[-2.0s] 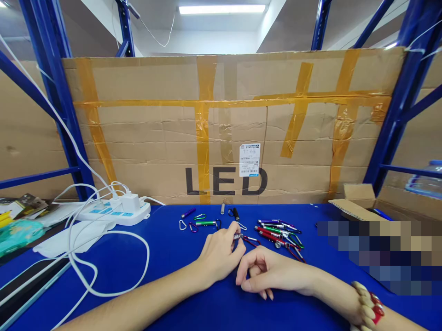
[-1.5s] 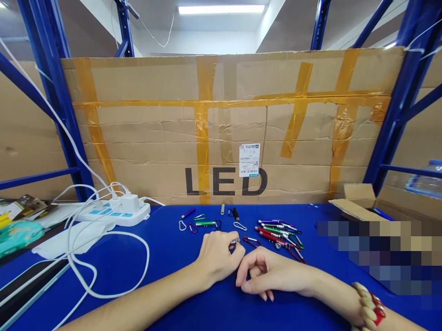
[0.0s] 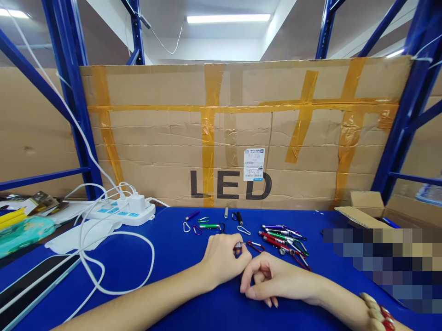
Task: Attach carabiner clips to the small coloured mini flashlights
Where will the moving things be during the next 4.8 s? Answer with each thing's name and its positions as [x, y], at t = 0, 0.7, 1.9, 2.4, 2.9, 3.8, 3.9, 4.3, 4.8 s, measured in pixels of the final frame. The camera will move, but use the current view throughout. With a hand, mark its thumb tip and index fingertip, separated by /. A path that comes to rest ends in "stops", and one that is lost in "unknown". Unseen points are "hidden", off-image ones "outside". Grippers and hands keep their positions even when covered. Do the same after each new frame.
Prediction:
purple mini flashlight: [238, 248] [241, 254] [241, 253] [236, 232] [244, 241] [240, 242] hidden hidden hidden
left hand: [240, 249]/[240, 257] [246, 253]/[241, 261] [244, 252]/[241, 261] [238, 233]/[240, 240] [247, 246]/[248, 246] [242, 250]/[242, 247] [240, 245]/[240, 240] [241, 247]/[240, 240] [237, 243]/[237, 234]
right hand: [244, 298]/[239, 296] [241, 294]/[242, 293] [243, 295]/[241, 297] [250, 234]/[247, 232] [248, 240]/[250, 243] [246, 243]/[250, 244] [245, 247]/[254, 246] [245, 247]/[249, 246] [246, 244]/[245, 243]

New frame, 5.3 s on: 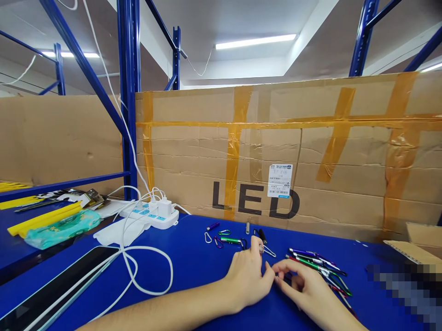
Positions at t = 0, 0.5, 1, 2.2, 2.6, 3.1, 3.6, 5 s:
small silver flashlight cap: hidden hidden [275, 267] [295, 256] [283, 258] [283, 263] [283, 267] [282, 262]
left hand: [264, 265]/[264, 254] [266, 268]/[268, 257] [267, 270]/[269, 257] [268, 254]/[269, 254] [277, 265]/[277, 266] [277, 267]/[278, 267] [280, 271]/[285, 269] [279, 269]/[285, 265]
right hand: [274, 279]/[270, 279] [276, 282]/[269, 278] [275, 285]/[271, 291] [286, 254]/[275, 243] [285, 257]/[277, 245] [280, 260]/[276, 246] [282, 265]/[279, 257] [283, 261]/[288, 274]

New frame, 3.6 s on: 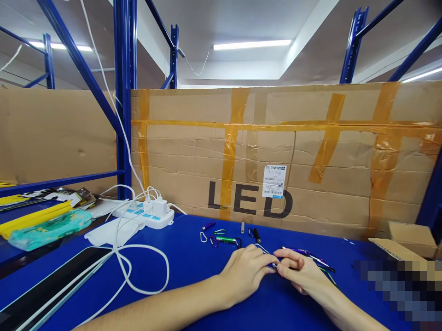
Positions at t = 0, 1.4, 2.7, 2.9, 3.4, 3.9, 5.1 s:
right hand: [275, 262]/[272, 255] [276, 259]/[281, 271] [275, 259]/[273, 263] [274, 257]/[271, 262] [275, 254]/[267, 256] [276, 253]/[270, 256] [273, 273]/[285, 280]

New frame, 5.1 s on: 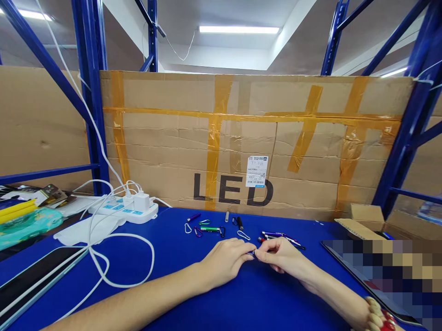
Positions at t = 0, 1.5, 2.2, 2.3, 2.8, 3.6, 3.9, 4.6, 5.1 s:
right hand: [250, 256]/[261, 261] [250, 248]/[260, 259] [249, 247]/[261, 260] [249, 247]/[261, 260] [249, 248]/[259, 261] [250, 245]/[259, 260] stops

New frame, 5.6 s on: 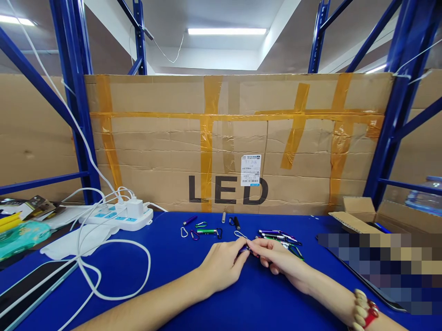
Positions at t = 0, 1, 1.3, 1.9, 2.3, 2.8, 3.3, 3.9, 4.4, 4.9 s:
purple mini flashlight: [245, 247] [242, 247] [242, 248] [245, 249] [247, 260] [247, 259] [248, 258] [247, 257] stops
left hand: [248, 252]/[250, 252] [247, 250]/[248, 247] [247, 251]/[249, 248] [248, 251]/[251, 251] [249, 264]/[251, 267] [251, 265]/[255, 260] [251, 265]/[255, 258] [251, 263]/[254, 254] stops
right hand: [246, 242]/[254, 254] [246, 240]/[249, 249] [247, 240]/[251, 252] [249, 244]/[253, 252] [248, 262]/[256, 265] [248, 263]/[262, 267] [248, 262]/[264, 264] [245, 259]/[260, 264] [245, 258]/[260, 265] [245, 255]/[259, 262]

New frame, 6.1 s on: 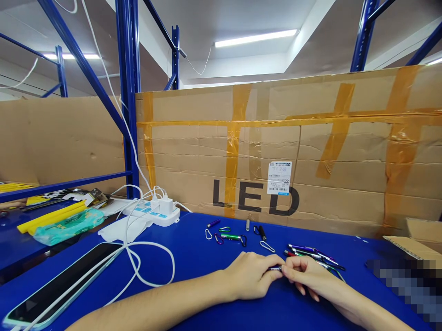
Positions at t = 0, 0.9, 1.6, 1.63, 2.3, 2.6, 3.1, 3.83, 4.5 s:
purple mini flashlight: [275, 268] [275, 268] [275, 269] [275, 269] [276, 269] [273, 261] [266, 250] [270, 257] [274, 261]
left hand: [280, 274]/[287, 269] [280, 274]/[288, 269] [280, 274]/[289, 270] [280, 275]/[289, 270] [281, 276]/[289, 271] [274, 265]/[279, 260] [266, 255]/[268, 254] [271, 261]/[273, 260] [277, 266]/[279, 265]
right hand: [274, 268]/[290, 279] [274, 269]/[290, 280] [274, 267]/[290, 280] [274, 268]/[290, 280] [274, 270]/[289, 283] [271, 266]/[282, 277] [276, 256]/[272, 254] [276, 258]/[273, 257] [288, 260]/[280, 261]

